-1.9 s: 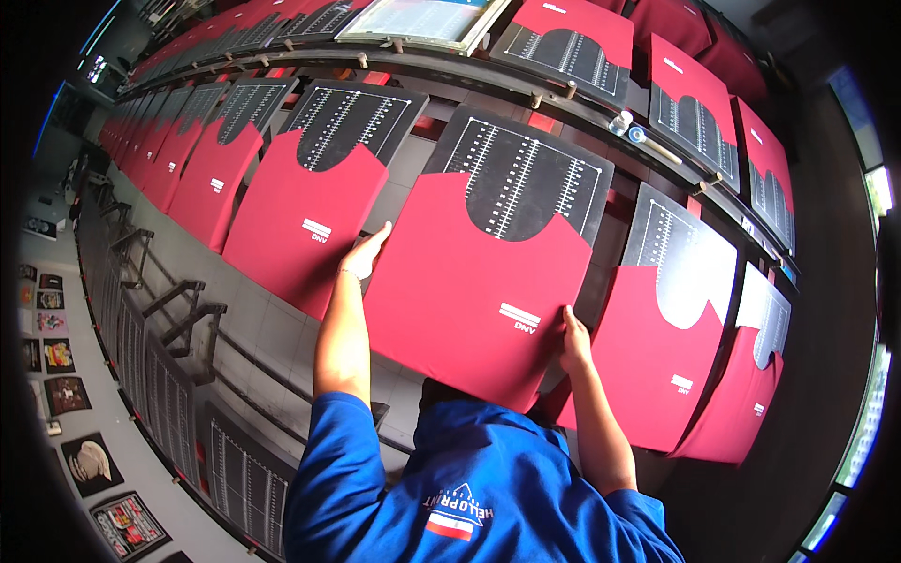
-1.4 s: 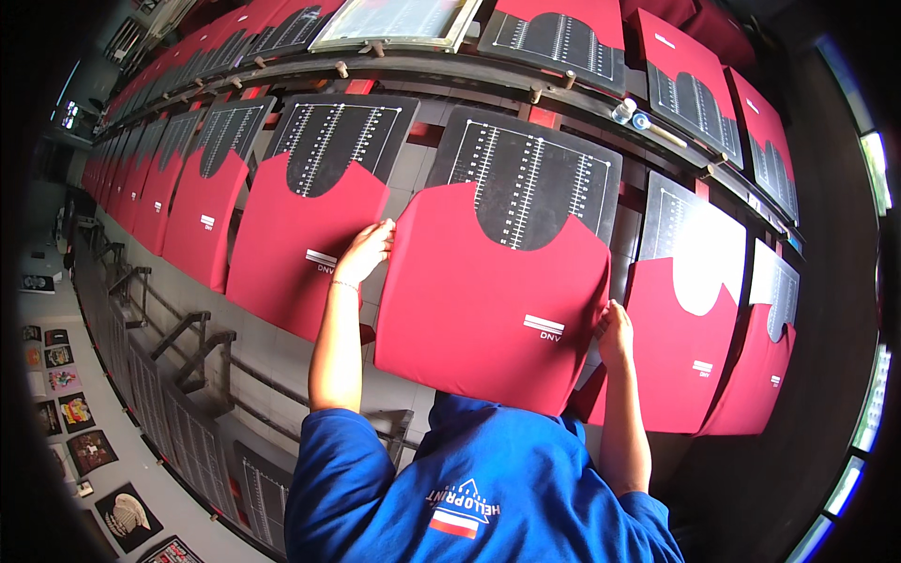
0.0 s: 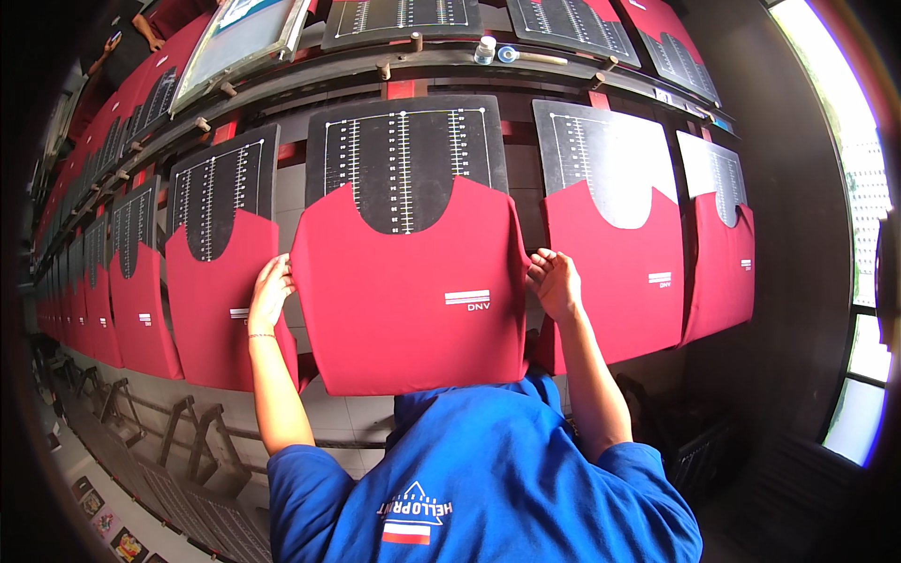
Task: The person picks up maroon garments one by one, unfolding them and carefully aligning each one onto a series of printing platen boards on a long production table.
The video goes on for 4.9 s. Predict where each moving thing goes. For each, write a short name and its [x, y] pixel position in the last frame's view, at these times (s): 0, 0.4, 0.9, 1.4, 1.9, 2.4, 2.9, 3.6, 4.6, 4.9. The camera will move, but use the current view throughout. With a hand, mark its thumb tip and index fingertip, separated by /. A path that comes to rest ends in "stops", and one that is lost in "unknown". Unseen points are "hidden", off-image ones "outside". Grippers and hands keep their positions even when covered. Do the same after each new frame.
left hand: [280, 259]/[288, 254] [475, 263]/[476, 249] [539, 256]/[538, 258] [517, 245]/[519, 245] [527, 253]/[524, 247] [535, 246]/[535, 244] [688, 251]/[672, 249] [688, 250]/[668, 248] [687, 250]/[661, 251] [692, 240]/[689, 245]
right hand: [560, 253]/[543, 252] [652, 250]/[649, 249] [679, 253]/[660, 262] [699, 254]/[677, 246] [696, 255]/[675, 248] [704, 265]/[695, 260] [758, 267]/[754, 263] [738, 273]/[732, 268] [722, 271]/[719, 272] [720, 271]/[718, 271]

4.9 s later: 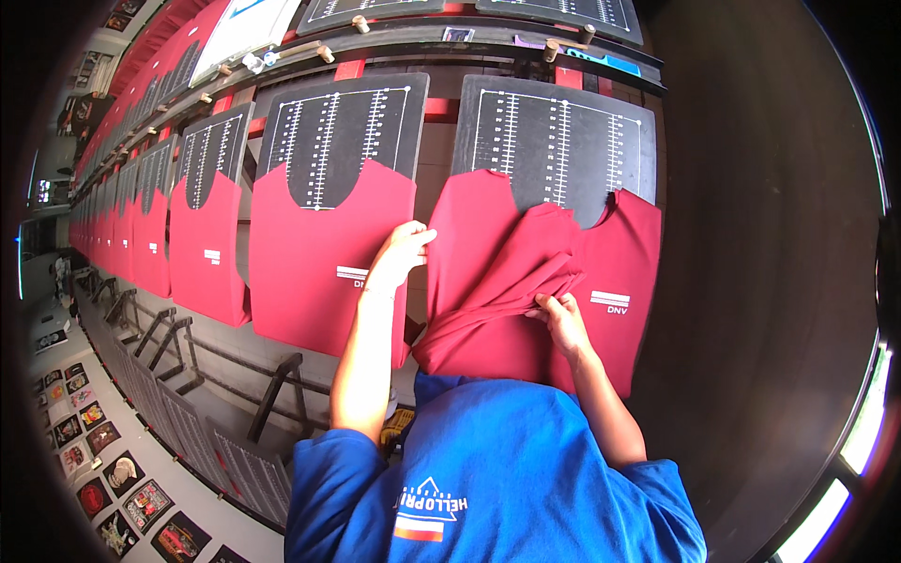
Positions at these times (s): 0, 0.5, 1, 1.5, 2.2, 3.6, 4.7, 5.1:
maroon shirt panel: [535, 289] [537, 294] [551, 291] [552, 304] [557, 302] [526, 326] outside outside
left hand: [433, 232]/[430, 240] [438, 235]/[431, 222] [460, 271]/[448, 241] [565, 306]/[580, 285] [579, 290]/[585, 277] [421, 362]/[417, 350] [268, 562]/[261, 553] outside
right hand: [540, 297]/[538, 295] [645, 270]/[639, 269] [655, 271]/[627, 269] [570, 322]/[595, 291] [597, 288]/[608, 280] [637, 373]/[628, 351] [280, 399]/[272, 334] [207, 472]/[195, 457]

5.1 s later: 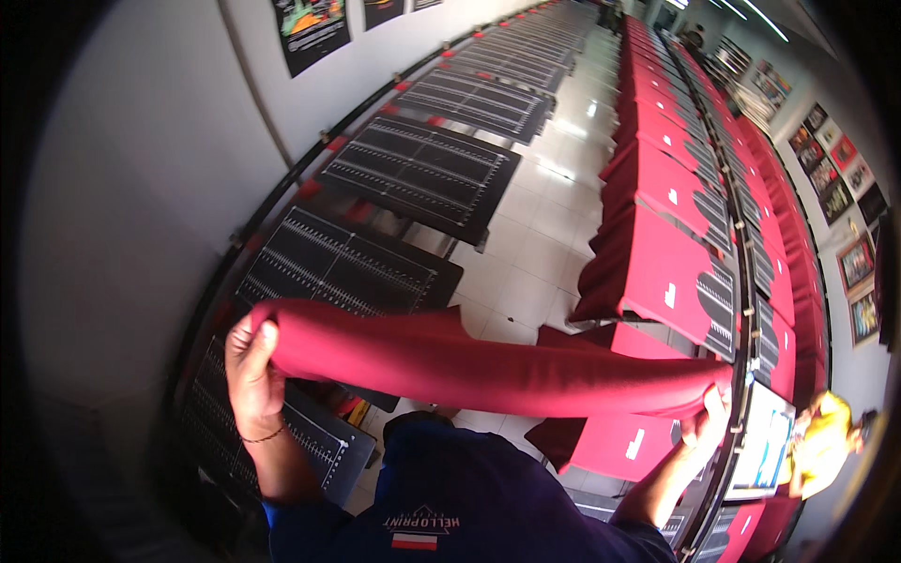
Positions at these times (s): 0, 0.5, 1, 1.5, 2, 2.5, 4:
maroon shirt panel: [486, 369] [359, 200] [381, 242] [427, 230] stops
maroon shirt panel: [619, 436] [619, 436] [619, 436] [619, 436] [662, 414] [718, 376] [723, 225]
left hand: [269, 319]/[283, 303] [197, 215]/[211, 212] [323, 327]/[321, 326] [362, 248]/[351, 208] [778, 305]/[823, 301] [642, 321]/[636, 332] [683, 199]/[682, 208]
right hand: [712, 393]/[712, 370] [528, 130]/[520, 138] [490, 243]/[496, 245] [612, 399]/[621, 400] [577, 461]/[565, 449] [667, 404]/[669, 397] [680, 328]/[676, 332]

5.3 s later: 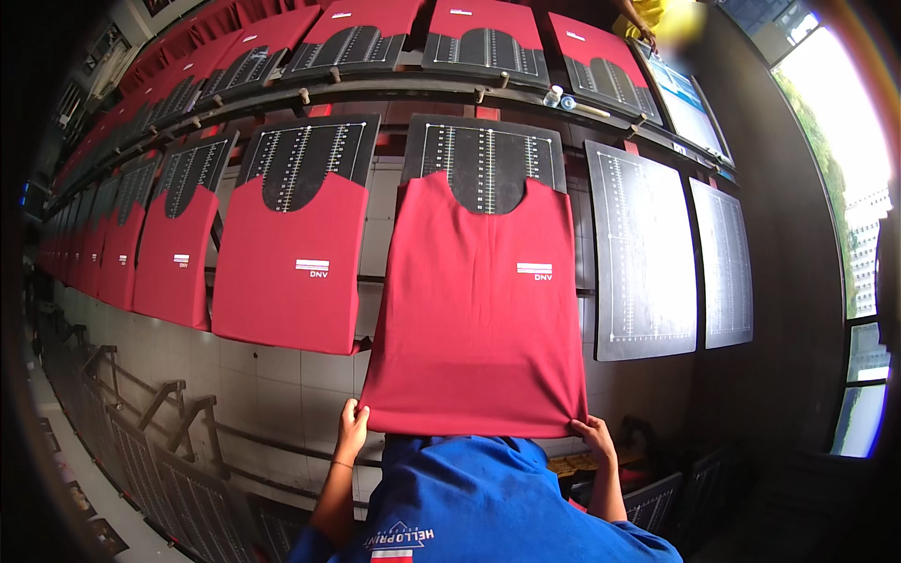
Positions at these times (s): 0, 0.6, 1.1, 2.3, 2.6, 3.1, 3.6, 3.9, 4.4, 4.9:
maroon shirt panel: [479, 303] [487, 273] [482, 272] [221, 322] [172, 275] [175, 267] [291, 285] [274, 264] [213, 275] [89, 289]
left hand: [367, 407]/[363, 409] [410, 207]/[398, 199] [377, 191]/[364, 174] [116, 312]/[130, 270] [113, 219]/[126, 205] [129, 301]/[137, 285] [223, 372]/[226, 371] [217, 306]/[225, 298] [153, 312]/[161, 312] [60, 278]/[66, 257]
right hand: [573, 423]/[571, 424] [562, 218]/[577, 211] [587, 213]/[599, 210] [663, 377]/[664, 333] [386, 179]/[390, 171] [354, 312]/[365, 297] [391, 397]/[393, 394] [358, 317]/[382, 308] [346, 335]/[363, 301] [167, 317]/[184, 290]

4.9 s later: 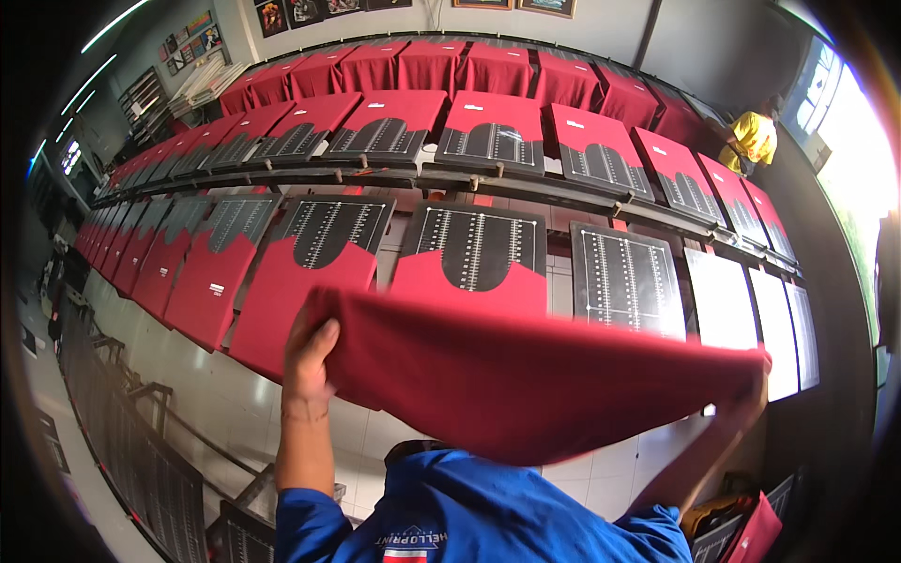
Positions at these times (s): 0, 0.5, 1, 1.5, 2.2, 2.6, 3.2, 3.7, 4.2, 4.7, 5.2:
maroon shirt panel: [528, 377] [427, 279] [446, 361] [461, 346] [460, 347] [286, 344] [170, 227] [263, 313] [289, 317] [281, 322] [155, 275]
left hand: [345, 337]/[353, 291] [255, 252]/[274, 231] [340, 412]/[346, 405] [360, 390]/[353, 376] [321, 376]/[329, 368] [180, 313]/[193, 294] [138, 227]/[145, 217] [201, 344]/[210, 335] [233, 343]/[232, 331] [216, 359]/[230, 359] [110, 261]/[116, 248]
right hand: [748, 375]/[744, 358] [705, 295]/[692, 288] [562, 442]/[560, 442] [542, 430]/[554, 425] [555, 434]/[547, 423] [515, 438]/[555, 388] [355, 202]/[361, 192] [359, 407]/[359, 404] [367, 398]/[382, 401] [366, 404]/[365, 403] [243, 342]/[252, 334]

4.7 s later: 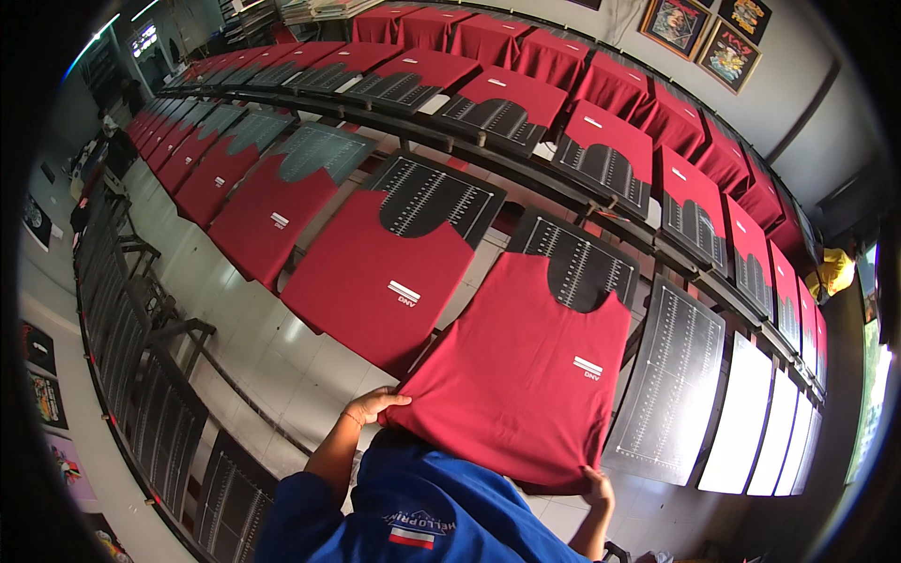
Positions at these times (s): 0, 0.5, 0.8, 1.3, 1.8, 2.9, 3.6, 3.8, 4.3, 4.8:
maroon shirt panel: [518, 369] [422, 314] [315, 251] [290, 217] [363, 302] [319, 245] [194, 161] [183, 133] [243, 221] [274, 225]
left hand: [412, 396]/[421, 392] [263, 235]/[279, 206] [231, 157]/[250, 146] [198, 187]/[221, 179] [260, 326]/[267, 324] [227, 225]/[241, 222] [174, 127]/[186, 120] [157, 124]/[170, 114] [193, 235]/[203, 229] [211, 246]/[215, 236]
right hand: [592, 465]/[585, 461] [691, 477]/[692, 467] [566, 319]/[566, 308] [518, 331]/[525, 322] [420, 430]/[423, 426] [466, 395]/[472, 380] [257, 151]/[271, 141] [225, 138]/[240, 132] [260, 297]/[271, 295] [291, 321]/[307, 328]

